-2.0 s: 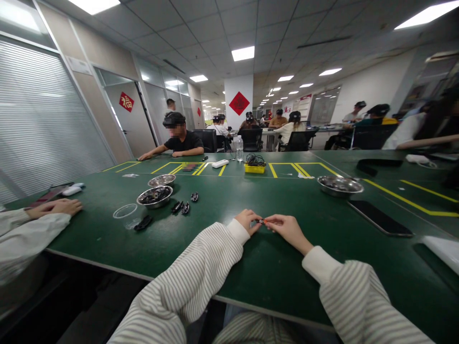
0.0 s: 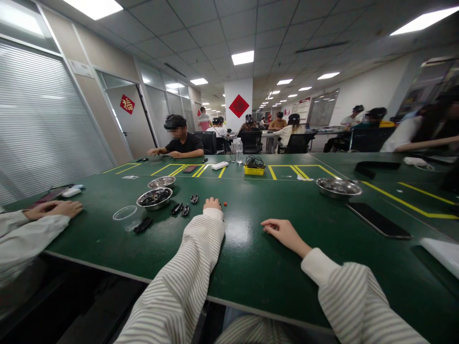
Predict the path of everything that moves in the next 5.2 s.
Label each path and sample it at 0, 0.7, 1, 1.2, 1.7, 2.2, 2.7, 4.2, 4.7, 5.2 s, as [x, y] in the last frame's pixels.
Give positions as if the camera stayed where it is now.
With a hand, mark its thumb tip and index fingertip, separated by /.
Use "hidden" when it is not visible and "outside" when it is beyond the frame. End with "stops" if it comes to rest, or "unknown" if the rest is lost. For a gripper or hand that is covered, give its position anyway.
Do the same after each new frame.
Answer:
small orange plastic piece: [225, 204] [269, 232] [269, 231] [268, 231] [265, 225] [265, 225] [264, 226] [226, 205] [239, 212] [254, 219]
small dark and silver component: hidden [218, 204] [228, 210] [236, 213] [259, 225] [259, 224] [260, 226] hidden [217, 205] [217, 205]
left hand: [220, 206]/[219, 203] [265, 235]/[270, 229] [228, 209]/[226, 200] [223, 207]/[222, 205] [257, 229]/[261, 222] [259, 229]/[262, 221] [260, 228]/[263, 222] [220, 206]/[219, 200] [241, 216]/[243, 215] [244, 218]/[246, 213]

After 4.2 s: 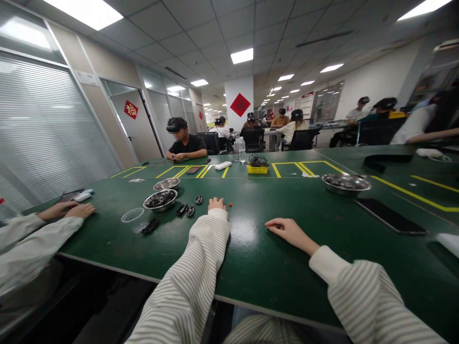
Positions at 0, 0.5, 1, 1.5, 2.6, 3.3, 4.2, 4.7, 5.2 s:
small orange plastic piece: [230, 204] [244, 211] [259, 218] [275, 225] [272, 222] [270, 220] hidden hidden [226, 204]
small dark and silver component: hidden [221, 205] [221, 205] [221, 205] [266, 221] [266, 219] [265, 220] hidden hidden
left hand: [224, 206]/[223, 200] [246, 215]/[248, 214] [249, 217]/[251, 212] [245, 215]/[249, 206] [265, 225]/[268, 218] [266, 222]/[267, 216] [263, 221]/[266, 219] [226, 206]/[228, 205] [222, 205]/[222, 200]

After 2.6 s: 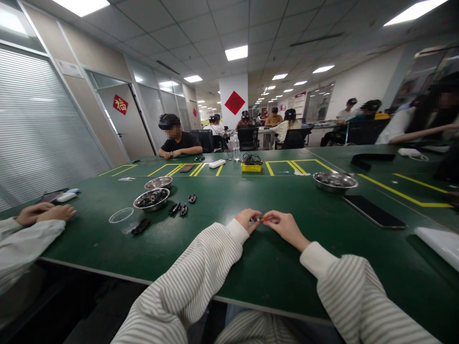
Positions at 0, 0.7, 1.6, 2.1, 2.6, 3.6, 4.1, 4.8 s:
small orange plastic piece: [265, 220] [264, 218] hidden hidden [220, 202] [247, 216] [263, 225] [267, 226]
small dark and silver component: [259, 219] [259, 217] [258, 218] hidden hidden [212, 203] [212, 203] [232, 211]
left hand: [258, 223]/[261, 216] [260, 220]/[260, 214] [256, 219]/[260, 217] [220, 204]/[222, 203] [216, 204]/[216, 199] [242, 215]/[245, 214] [262, 223]/[264, 222] [218, 205]/[217, 200]
right hand: [265, 223]/[262, 219] [265, 220]/[263, 217] [264, 223]/[260, 220] [265, 225]/[260, 224] [266, 226]/[260, 225] [266, 225]/[260, 224] [264, 228]/[262, 225] [268, 227]/[267, 227]

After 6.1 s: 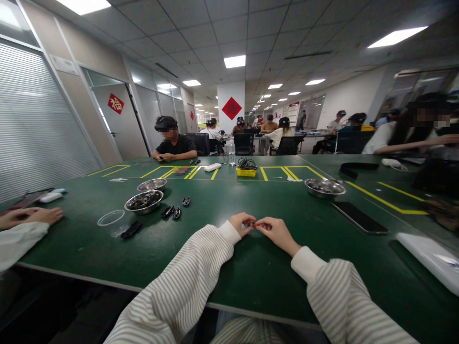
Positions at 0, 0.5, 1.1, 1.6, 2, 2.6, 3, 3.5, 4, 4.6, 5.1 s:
small orange plastic piece: [257, 226] [256, 225] [255, 225] [255, 226] hidden hidden hidden [210, 204] hidden hidden [260, 235]
left hand: [252, 229]/[255, 222] [252, 227]/[254, 221] [253, 228]/[254, 224] [254, 229]/[255, 224] [253, 227]/[255, 223] [210, 207]/[211, 207] [222, 211]/[223, 202] [243, 216]/[241, 209] [238, 215]/[238, 213] [257, 236]/[262, 227] [252, 232]/[254, 229]
right hand: [257, 228]/[255, 226] [257, 226]/[256, 225] [258, 227]/[255, 227] [257, 227]/[255, 227] [257, 226]/[254, 225] [259, 228]/[252, 224] [260, 227]/[253, 223] [264, 222]/[258, 220] [264, 222]/[258, 221] [265, 224]/[259, 223] [260, 236]/[258, 235]

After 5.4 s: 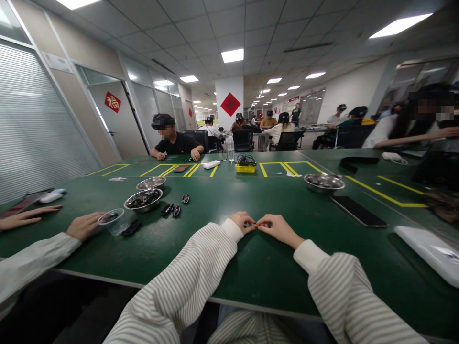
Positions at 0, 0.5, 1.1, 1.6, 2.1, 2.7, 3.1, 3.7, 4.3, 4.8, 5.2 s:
small orange plastic piece: [257, 226] [258, 221] hidden hidden hidden hidden hidden [258, 226] [256, 222] [232, 212] [219, 207]
small dark and silver component: [253, 226] [253, 221] [233, 206] hidden hidden [198, 202] [198, 202] [236, 215] [251, 221] [252, 223] hidden
left hand: [254, 228]/[254, 225] [256, 224]/[256, 220] [233, 208]/[235, 206] [205, 203]/[204, 198] [207, 203]/[206, 202] [257, 227]/[254, 225] [226, 207]/[222, 203] [236, 217]/[240, 211] [251, 226]/[255, 221] [252, 225]/[256, 222] [223, 205]/[225, 202]

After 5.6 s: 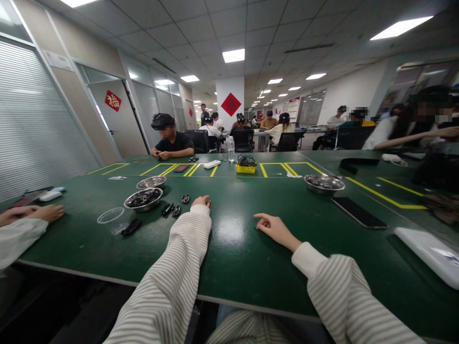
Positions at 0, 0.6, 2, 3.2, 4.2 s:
small orange plastic piece: [208, 203] hidden [256, 228] [257, 224] hidden
left hand: [208, 204]/[207, 198] [221, 208]/[221, 207] [252, 231]/[254, 225] [253, 227]/[256, 224] [212, 204]/[213, 200]
right hand: [258, 226]/[253, 218] [259, 226]/[254, 222] [257, 228]/[256, 229] stops

